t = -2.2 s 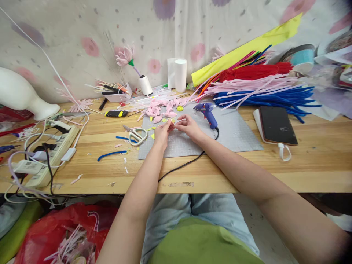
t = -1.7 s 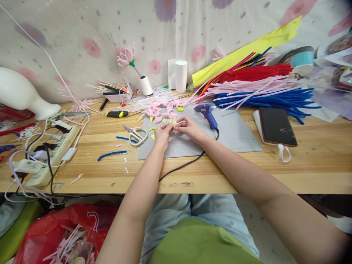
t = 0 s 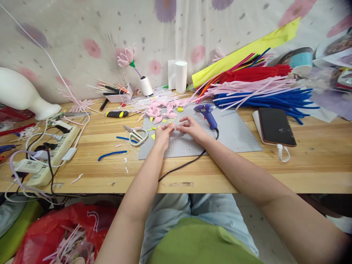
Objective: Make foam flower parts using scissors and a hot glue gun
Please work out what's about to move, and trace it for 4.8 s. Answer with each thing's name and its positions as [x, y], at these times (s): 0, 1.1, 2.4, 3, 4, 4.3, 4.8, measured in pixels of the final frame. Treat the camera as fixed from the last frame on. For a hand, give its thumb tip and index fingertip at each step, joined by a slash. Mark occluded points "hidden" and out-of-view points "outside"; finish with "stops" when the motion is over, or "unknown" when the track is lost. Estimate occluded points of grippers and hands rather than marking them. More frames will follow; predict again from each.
left hand: [176, 123]/[173, 125] [175, 122]/[174, 123] [179, 128]/[178, 128] [181, 128]/[174, 124] stops

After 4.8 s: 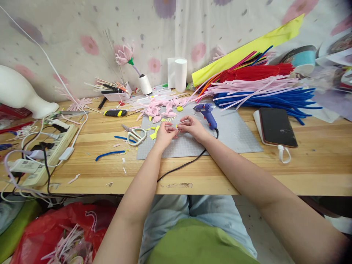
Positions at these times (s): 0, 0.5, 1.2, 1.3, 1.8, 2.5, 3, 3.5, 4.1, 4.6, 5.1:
blue hot glue gun: [206, 112] [206, 112] [206, 112] [206, 112] [206, 112] [206, 112] [206, 112] [206, 112] [206, 112] [218, 99] [192, 119]
small yellow foam piece on pink stem: [177, 127] [178, 127] [176, 126] [176, 126] [178, 127] [178, 126] [178, 127] [177, 127] [171, 125] stops
left hand: [181, 130]/[172, 125] [179, 126]/[172, 124] [176, 125]/[172, 120] [177, 125]/[171, 120] [178, 126]/[173, 118] [177, 126]/[170, 120] [175, 127]/[170, 121] [177, 126]/[172, 121] [173, 124]/[167, 123] [171, 124]/[166, 125] [170, 124]/[164, 125]
right hand: [177, 127]/[181, 122] [177, 128]/[180, 123] [177, 128]/[180, 122] [177, 128]/[180, 122] [178, 129]/[182, 122] [177, 128]/[183, 121] [179, 128]/[184, 120] [178, 129]/[183, 121] [208, 115]/[218, 114] [210, 102]/[209, 106] [187, 127]/[193, 129]

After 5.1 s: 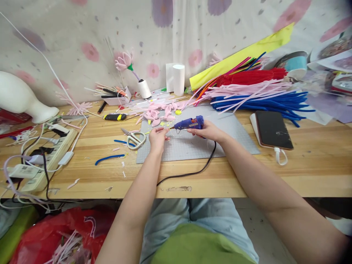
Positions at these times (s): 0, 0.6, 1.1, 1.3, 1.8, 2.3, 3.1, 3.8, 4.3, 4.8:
blue hot glue gun: [191, 123] [191, 124] [192, 123] [193, 123] [192, 123] [192, 124] [208, 111] [202, 114] [200, 116] [200, 116]
left hand: [169, 128]/[163, 128] [170, 128]/[164, 129] [170, 128]/[165, 129] [170, 128]/[165, 129] [170, 129]/[165, 129] [170, 129]/[165, 129] [167, 126]/[158, 126] [167, 126]/[157, 126] [167, 127]/[157, 127] [160, 123]/[156, 126]
right hand: [186, 131]/[192, 133] [186, 132]/[192, 133] [187, 131]/[194, 133] [187, 130]/[193, 132] [186, 131]/[193, 132] [187, 133]/[194, 134] [200, 115]/[203, 122] [193, 122]/[202, 118] [175, 132]/[179, 129] [168, 131]/[173, 124]

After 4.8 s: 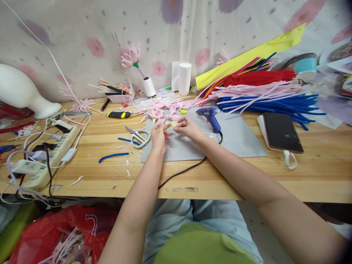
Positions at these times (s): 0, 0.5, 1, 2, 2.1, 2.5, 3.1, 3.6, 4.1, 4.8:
white-handled scissors: [137, 136] [137, 136] [137, 136] [137, 136] [134, 136] [135, 133] [181, 126] [187, 133] [186, 135] [184, 134]
small yellow foam piece on pink stem: [173, 125] [173, 126] [164, 126] [126, 125] [118, 126] [119, 129] [158, 128] [163, 132] stops
left hand: [166, 122]/[162, 124] [174, 127]/[166, 125] [165, 124]/[154, 124] [126, 123]/[119, 128] [119, 125]/[114, 131] [119, 128]/[116, 132] [157, 126]/[150, 128] [161, 128]/[157, 130] stops
right hand: [174, 130]/[179, 123] [174, 130]/[179, 124] [173, 132]/[178, 125] [149, 134]/[148, 132] [136, 141]/[138, 134] [135, 139]/[140, 136] [174, 129]/[181, 128] [186, 136]/[190, 131] stops

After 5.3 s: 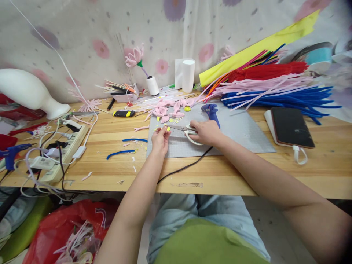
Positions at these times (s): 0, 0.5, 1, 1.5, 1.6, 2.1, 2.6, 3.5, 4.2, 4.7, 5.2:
blue hot glue gun: [211, 111] [211, 111] [211, 111] [211, 111] [211, 111] [211, 111] [211, 106] [198, 122] stops
white-handled scissors: [188, 131] [187, 131] [188, 129] [246, 104] [262, 100] [229, 121] [236, 121] stops
left hand: [166, 126]/[161, 128] [167, 125]/[160, 128] [167, 124]/[160, 128] [169, 125]/[160, 127] [169, 125]/[160, 127] [174, 127]/[163, 127] [176, 128]/[166, 127] stops
right hand: [187, 134]/[192, 129] [186, 134]/[191, 130] [186, 132]/[191, 129] [234, 111]/[240, 111] [246, 105]/[253, 107] [225, 120]/[229, 117] [203, 115]/[204, 115] [194, 130]/[199, 132] stops

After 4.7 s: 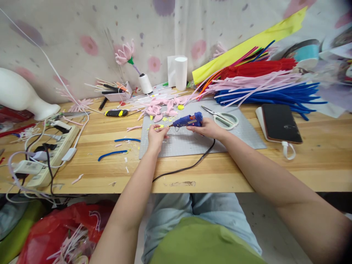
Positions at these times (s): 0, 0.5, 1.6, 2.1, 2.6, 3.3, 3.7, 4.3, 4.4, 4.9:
blue hot glue gun: [190, 120] [190, 119] [208, 105] [205, 110] [204, 113] stops
left hand: [169, 127]/[159, 126] [170, 127]/[159, 126] [168, 126]/[157, 125] [167, 127]/[157, 125] [167, 126]/[156, 126] [166, 122]/[162, 123] [161, 124]/[156, 122] [169, 125]/[159, 122] [168, 125]/[156, 123] [161, 121]/[156, 123]
right hand: [186, 129]/[191, 130] [186, 127]/[193, 130] [200, 112]/[203, 119] [199, 115]/[204, 116] [202, 134]/[211, 130] [170, 130]/[174, 122] [170, 130]/[175, 122] stops

